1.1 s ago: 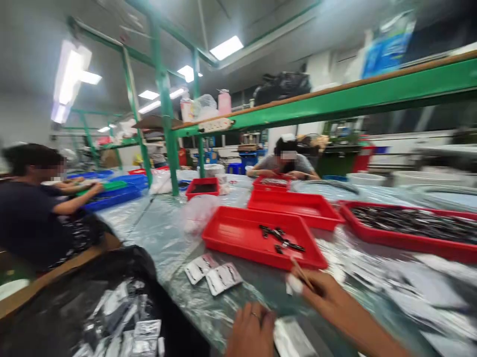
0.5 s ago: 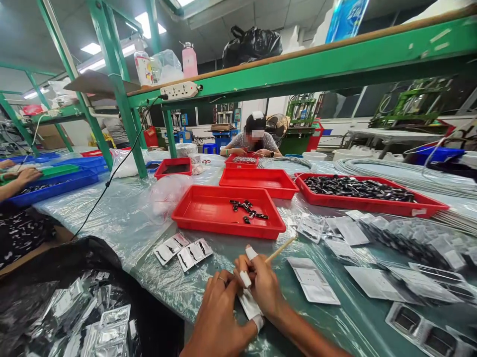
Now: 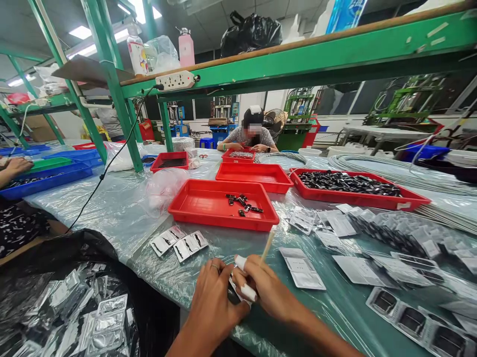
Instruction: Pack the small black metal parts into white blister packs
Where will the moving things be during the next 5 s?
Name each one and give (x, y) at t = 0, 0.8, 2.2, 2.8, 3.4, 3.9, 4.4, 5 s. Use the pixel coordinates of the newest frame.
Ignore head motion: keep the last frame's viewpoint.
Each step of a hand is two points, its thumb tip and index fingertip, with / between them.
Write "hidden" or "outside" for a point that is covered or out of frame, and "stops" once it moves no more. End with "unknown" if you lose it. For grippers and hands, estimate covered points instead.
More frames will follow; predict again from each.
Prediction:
thin wooden stick: (267, 247) (272, 236) (392, 208) (345, 223) (297, 238) (306, 239) (291, 244) (308, 239)
white blister pack: (238, 288) (242, 291) hidden (241, 244) stops
white blister pack: (302, 268) (302, 268) hidden (291, 289) (267, 291) (264, 286) stops
right hand: (233, 253)/(244, 286) (244, 241)/(256, 272) (341, 205)/(338, 219) (323, 214)/(308, 239) (262, 238)/(263, 267) (273, 247)/(282, 277) (258, 241)/(261, 267) (270, 240)/(276, 269)

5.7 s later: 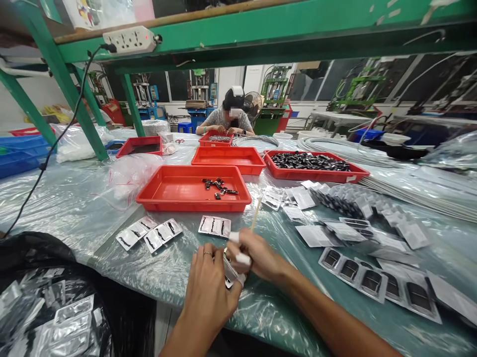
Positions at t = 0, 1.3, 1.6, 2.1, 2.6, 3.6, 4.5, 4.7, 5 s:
thin wooden stick: (256, 216) (261, 198) (253, 231) (244, 221) (234, 209) stops
white blister pack: (233, 270) (236, 261) (219, 225) (207, 167) (204, 177) (205, 177) (203, 169) stops
left hand: (230, 276)/(227, 258) (231, 273)/(231, 252) (215, 218)/(217, 213) (204, 161)/(208, 166) (204, 167)/(207, 174) (202, 170)/(203, 171) (202, 169)/(203, 166) (204, 171)/(206, 167) (192, 168)/(195, 165)
right hand: (233, 231)/(245, 253) (246, 216)/(255, 231) (271, 226)/(260, 220) (214, 173)/(208, 165) (209, 171)/(208, 176) (213, 177)/(209, 178) (206, 178)/(204, 172) (206, 177)/(204, 176) (214, 172)/(211, 171)

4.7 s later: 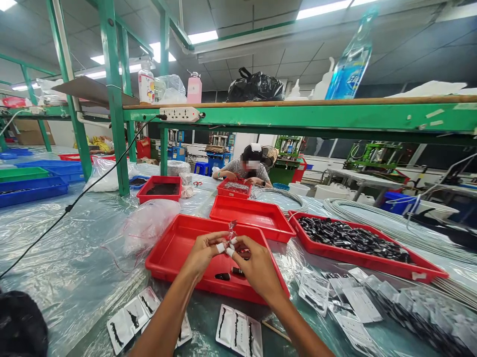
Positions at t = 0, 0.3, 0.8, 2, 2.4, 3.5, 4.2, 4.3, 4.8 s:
white blister pack: (239, 330) (239, 330) (234, 333) (238, 235) (230, 242) (233, 249) (235, 238) (233, 239) (234, 247)
white blister pack: (231, 240) (224, 237) (182, 323) (217, 307) stops
left hand: (231, 245)/(230, 234) (215, 233)/(218, 227) (178, 301)/(190, 275) (236, 239)/(234, 239) (236, 244)/(234, 249) (230, 249)/(230, 251) (234, 241)/(233, 241) (234, 241)/(233, 241) (231, 249)/(234, 248)
right hand: (230, 249)/(228, 244) (241, 245)/(236, 239) outside/(235, 322) (241, 252)/(234, 237) (233, 253)/(231, 246) (242, 259)/(236, 257) (244, 253)/(232, 240) (242, 253)/(233, 240) (239, 252)/(232, 247)

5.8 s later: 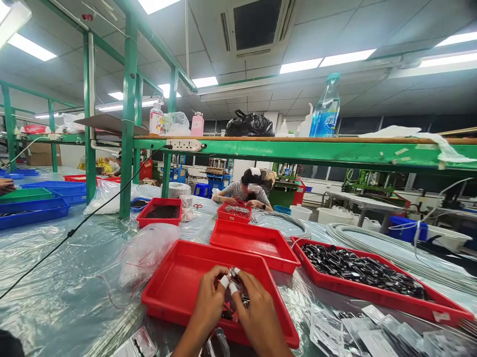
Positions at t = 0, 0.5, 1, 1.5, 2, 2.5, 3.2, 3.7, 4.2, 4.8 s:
white blister pack: (232, 281) (224, 275) outside stops
white blister pack: hidden hidden hidden outside (247, 286) (237, 277) (228, 288) (216, 275) (218, 270) (234, 275)
left hand: (230, 275)/(234, 278) (220, 261)/(221, 265) (200, 330)/(208, 315) outside/(170, 340) (243, 268)/(239, 263) (237, 266)/(234, 263) (230, 267)/(230, 269) (213, 268)/(215, 261) (215, 271)/(213, 253) (234, 276)/(235, 269)
right hand: (237, 287)/(233, 270) (252, 273)/(246, 266) (270, 263)/(262, 246) (248, 288)/(234, 276) (256, 271)/(244, 265) (246, 283)/(239, 266) (249, 277)/(244, 278) (237, 347)/(226, 342) outside (241, 296)/(235, 273)

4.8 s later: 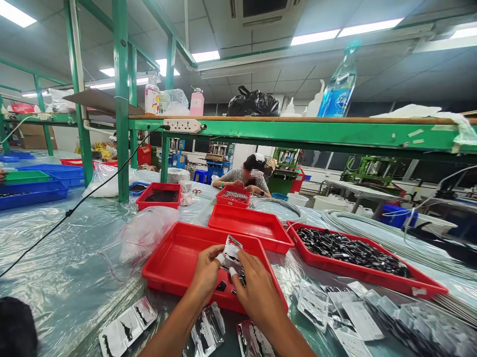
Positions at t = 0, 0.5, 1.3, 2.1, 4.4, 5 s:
white blister pack: (231, 253) (233, 266) (228, 247) (232, 247) (226, 254) (203, 333)
left hand: (230, 254)/(232, 248) (229, 258)/(235, 256) (226, 254)/(223, 243) (233, 255)/(232, 248) (219, 253)/(210, 244) (116, 342)/(127, 302)
right hand: (236, 272)/(232, 251) (240, 262)/(234, 261) (237, 265)/(231, 251) (237, 258)/(239, 250) (258, 245)/(253, 238) (247, 250)/(239, 239)

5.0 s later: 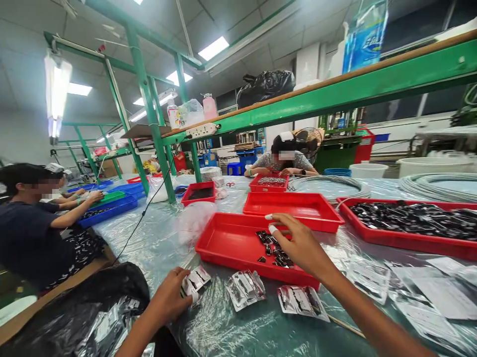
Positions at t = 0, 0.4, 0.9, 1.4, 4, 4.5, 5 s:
white blister pack: (196, 282) (230, 260) (270, 236) (258, 236) (263, 232) stops
left hand: (189, 291)/(191, 270) (230, 275)/(224, 248) (270, 225)/(270, 223) (262, 228)/(263, 230) unknown
right hand: (274, 226)/(268, 219) (242, 252)/(233, 252) (283, 229)/(273, 223) (267, 237)/(265, 230) (269, 243)/(266, 232) (275, 242)/(266, 236) (261, 242)/(263, 235)

